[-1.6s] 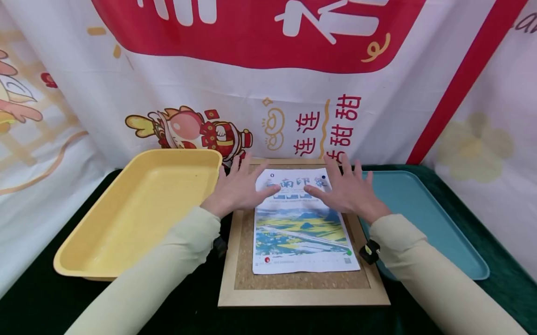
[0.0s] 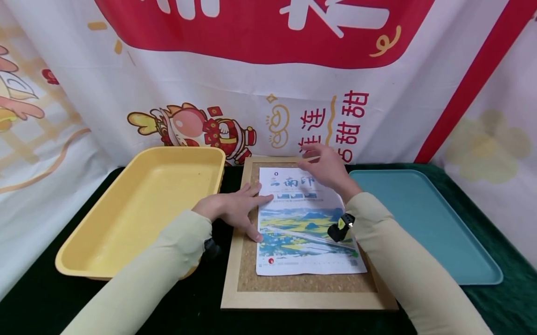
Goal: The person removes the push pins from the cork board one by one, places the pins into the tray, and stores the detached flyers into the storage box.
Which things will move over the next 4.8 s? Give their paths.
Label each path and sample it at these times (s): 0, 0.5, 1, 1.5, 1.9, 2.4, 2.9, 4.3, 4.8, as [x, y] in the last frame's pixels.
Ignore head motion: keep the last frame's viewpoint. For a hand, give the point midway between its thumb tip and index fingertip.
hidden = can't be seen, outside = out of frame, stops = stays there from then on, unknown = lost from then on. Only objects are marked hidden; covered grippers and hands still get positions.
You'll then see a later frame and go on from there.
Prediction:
right hand: [295, 156] [282, 167] [278, 172] [275, 173] stops

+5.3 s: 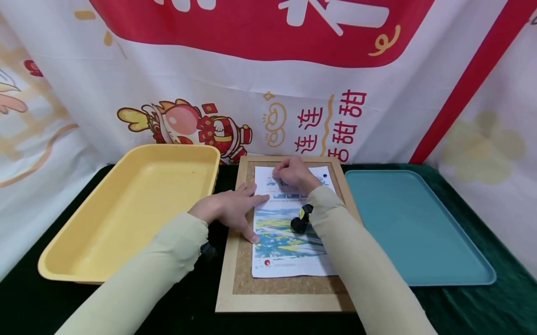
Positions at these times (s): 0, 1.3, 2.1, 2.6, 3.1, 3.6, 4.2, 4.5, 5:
right hand: [271, 175] [327, 167] [358, 165] [365, 176] stops

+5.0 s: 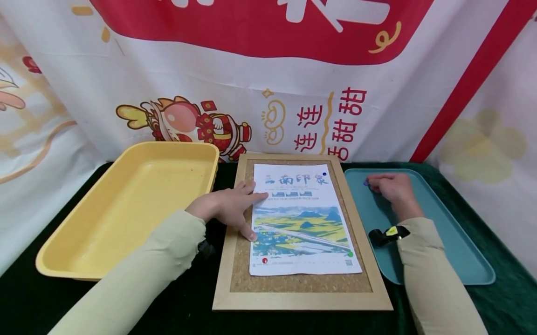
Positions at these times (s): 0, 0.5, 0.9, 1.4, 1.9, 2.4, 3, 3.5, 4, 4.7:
right hand: [366, 177] [364, 176] [364, 176] [364, 176] [365, 176] [364, 176] [364, 176] [363, 175] [352, 167] [331, 169]

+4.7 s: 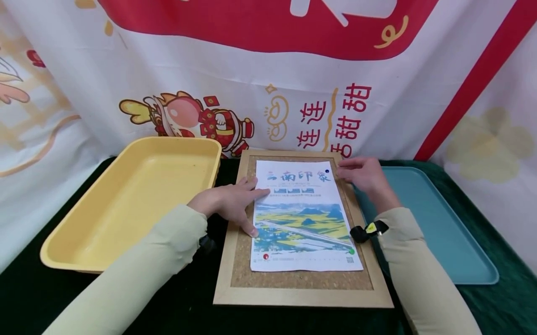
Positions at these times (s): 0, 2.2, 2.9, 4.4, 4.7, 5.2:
right hand: [333, 167] [323, 170] [323, 170] [326, 175] [326, 175] [331, 174]

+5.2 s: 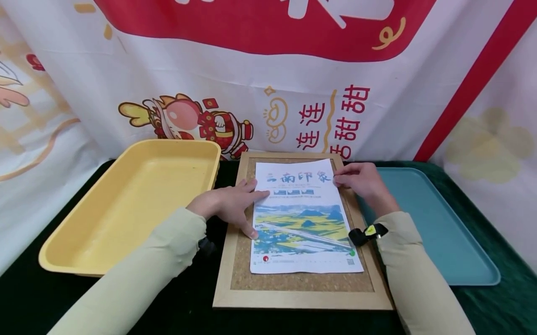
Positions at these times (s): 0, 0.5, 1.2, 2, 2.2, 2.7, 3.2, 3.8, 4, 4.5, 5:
right hand: [330, 175] [357, 166] [366, 170] [369, 182] [369, 183] [369, 184] [369, 183] [368, 182] [367, 180] [363, 173] [338, 171]

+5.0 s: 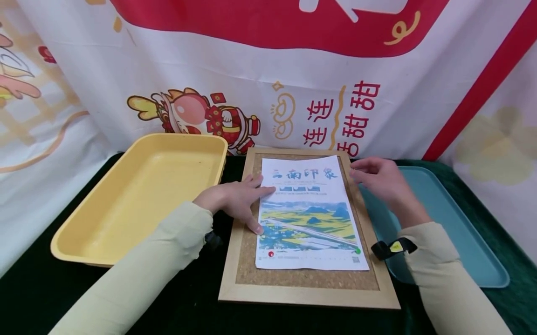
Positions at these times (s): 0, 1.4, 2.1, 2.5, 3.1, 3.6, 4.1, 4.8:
right hand: [345, 169] [294, 191] [282, 203] [275, 215] [271, 234] [268, 244] [268, 248] [267, 253]

